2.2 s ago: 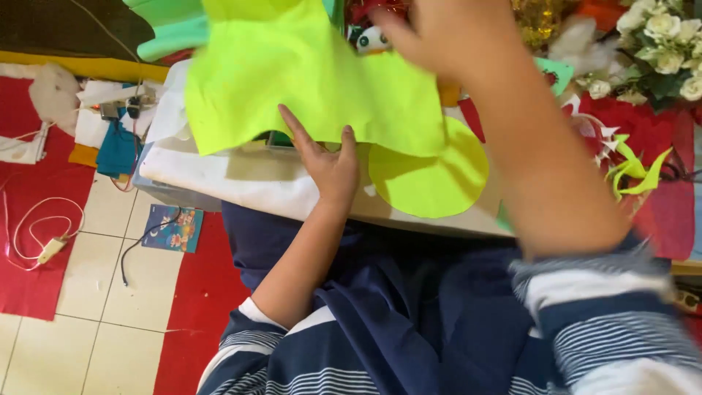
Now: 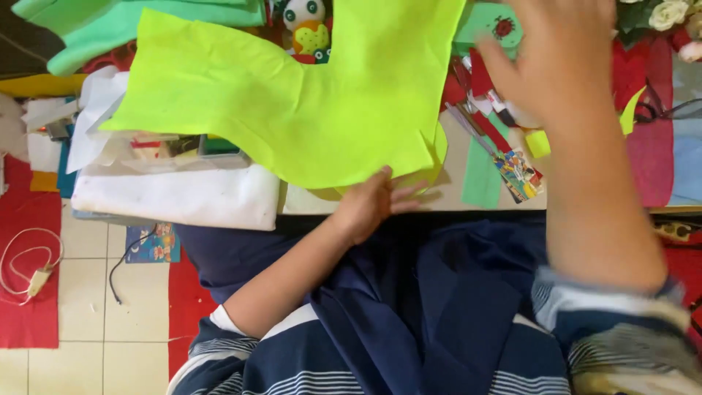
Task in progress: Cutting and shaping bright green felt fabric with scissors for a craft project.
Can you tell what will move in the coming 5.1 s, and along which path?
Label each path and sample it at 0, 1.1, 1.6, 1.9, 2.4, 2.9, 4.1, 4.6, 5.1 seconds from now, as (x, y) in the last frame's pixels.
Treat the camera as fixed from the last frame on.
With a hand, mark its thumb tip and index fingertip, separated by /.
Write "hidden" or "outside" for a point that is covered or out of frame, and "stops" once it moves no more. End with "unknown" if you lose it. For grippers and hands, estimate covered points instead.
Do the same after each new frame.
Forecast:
large bright green felt sheet: (318, 110) (342, 127) (343, 132) (340, 133) (347, 140) (358, 148) (372, 155) stops
black-handled scissors: (647, 106) (642, 106) (688, 72) (624, 134) (521, 236) (514, 254) (582, 199) (562, 200) (564, 201)
left hand: (387, 168)/(407, 161) (413, 193)/(427, 194) (417, 203)/(433, 200) (431, 194)/(446, 210) (456, 199)/(463, 206) (470, 214)/(469, 225) (228, 202)/(205, 174) (206, 207)/(196, 200) (208, 223)/(229, 212)
right hand: (483, 29)/(502, 13) (628, 132)/(634, 118) outside unknown

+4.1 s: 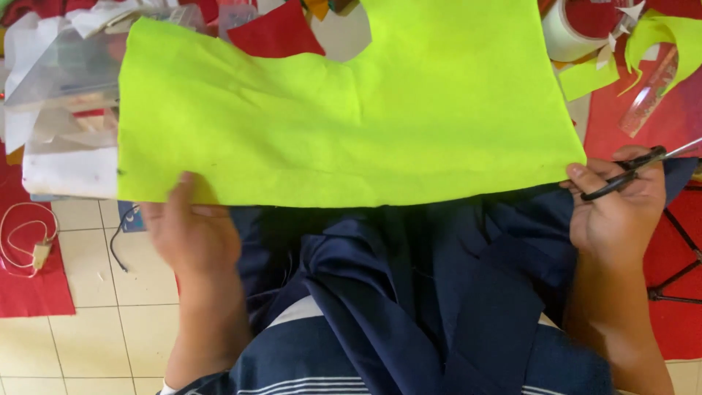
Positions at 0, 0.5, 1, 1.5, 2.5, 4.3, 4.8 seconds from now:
large bright green felt sheet: (367, 115) (372, 117) (373, 117) (375, 127) (350, 132) (266, 92) (187, 132)
black-handled scissors: (642, 167) (612, 167) (611, 166) (621, 163) (656, 164) outside (585, 9)
left hand: (194, 183)/(163, 151) (170, 191)/(157, 183) (179, 207)/(202, 192) (192, 235)/(185, 197) (156, 223)/(127, 185) unknown
right hand: (582, 172)/(619, 154) (563, 171)/(593, 155) (560, 175)/(606, 152) (564, 172)/(610, 151) (599, 158)/(651, 140) outside unknown

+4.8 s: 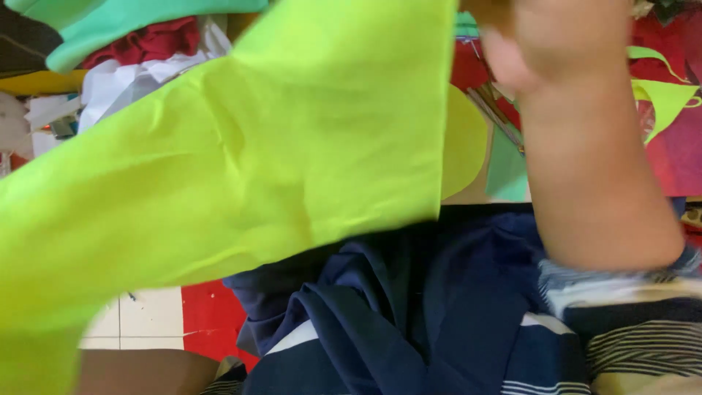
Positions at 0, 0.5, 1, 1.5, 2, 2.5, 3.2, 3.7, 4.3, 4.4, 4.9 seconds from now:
large bright green felt sheet: (269, 159) (298, 107) (342, 134) (332, 124) (331, 126) (343, 131) (342, 133) (360, 132) stops
black-handled scissors: (556, 84) (532, 120) (513, 148) (491, 202) (515, 215) (463, 105) (530, 270) (527, 266) (520, 267) stops
left hand: (72, 378)/(44, 246) (407, 277)/(417, 229) (428, 258)/(430, 217) (458, 235)/(444, 225) (464, 235)/(457, 222) (463, 258)/(467, 250) (480, 227)/(479, 216) (486, 236)/(478, 229) (492, 235)/(481, 233) stops

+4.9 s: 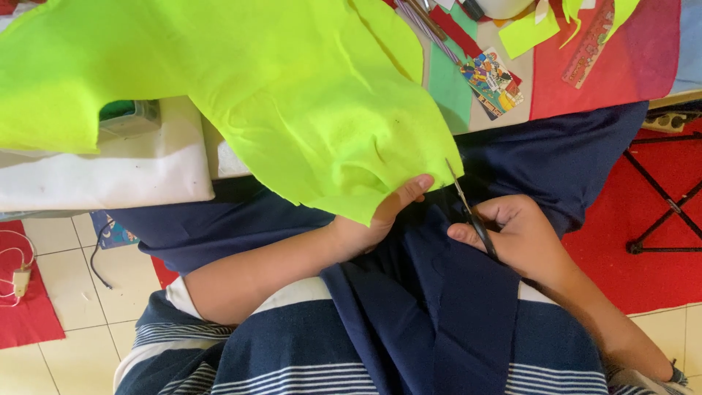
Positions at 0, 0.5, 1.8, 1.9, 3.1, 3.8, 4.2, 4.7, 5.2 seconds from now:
large bright green felt sheet: (252, 77) (254, 80) (255, 85) (256, 87) (264, 84) stops
black-handled scissors: (468, 210) (466, 209) (490, 190) (486, 190) (481, 202) (477, 212) (475, 213) (470, 209) (468, 206)
left hand: (430, 177)/(422, 178) (432, 182)/(424, 182) (321, 294)/(333, 273) (322, 286)/(331, 266) (444, 179)/(446, 172) (443, 209)/(449, 199) (442, 214)/(447, 207) (456, 211)/(449, 215) (449, 209)/(443, 208)
right hand: (451, 226)/(486, 253) (448, 221)/(476, 247) (476, 210)/(504, 223) (474, 210)/(505, 221) (471, 219)/(481, 229) (463, 227)/(480, 243) (462, 229)/(494, 247) (452, 225)/(487, 242) (450, 219)/(484, 242)

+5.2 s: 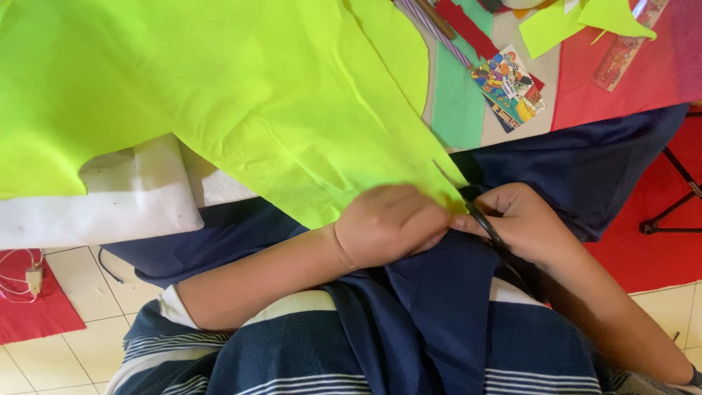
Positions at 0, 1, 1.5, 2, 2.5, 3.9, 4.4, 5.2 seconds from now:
large bright green felt sheet: (230, 88) (233, 89) (228, 92) (223, 88) (217, 93) stops
black-handled scissors: (471, 205) (456, 202) (461, 204) (457, 197) (457, 201) (448, 192) (443, 191) (442, 182)
left hand: (448, 225)/(442, 219) (421, 178)/(419, 183) (413, 180)/(412, 186) (424, 182)/(422, 191) (410, 180)/(409, 183) (411, 193)/(407, 196) (414, 198)/(411, 202) (415, 189)/(407, 193)
right hand: (451, 221)/(489, 244) (443, 224)/(479, 242) (450, 225)/(491, 245) (439, 218)/(481, 237) (446, 220)/(485, 241) (429, 213)/(461, 231) (421, 205)/(451, 221) (420, 200)/(453, 218)

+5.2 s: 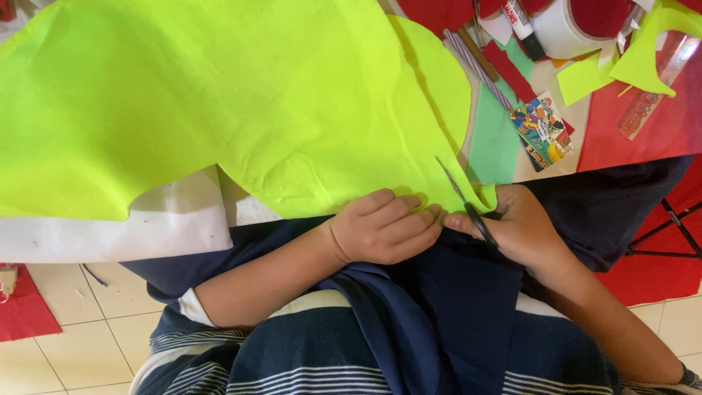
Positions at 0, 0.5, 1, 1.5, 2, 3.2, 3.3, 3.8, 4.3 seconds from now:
large bright green felt sheet: (252, 104) (250, 107) (251, 105) (247, 104) (250, 106) hidden hidden outside outside
black-handled scissors: (467, 205) (468, 205) (463, 202) (472, 209) (464, 203) outside outside outside outside
left hand: (449, 215)/(438, 217) (449, 217)/(439, 218) (450, 228)/(439, 232) (447, 215)/(441, 192) (444, 213)/(438, 210) unknown
right hand: (445, 222)/(475, 240) (447, 217)/(479, 240) (444, 214)/(475, 236) (452, 225)/(485, 240) (440, 219)/(489, 238) unknown

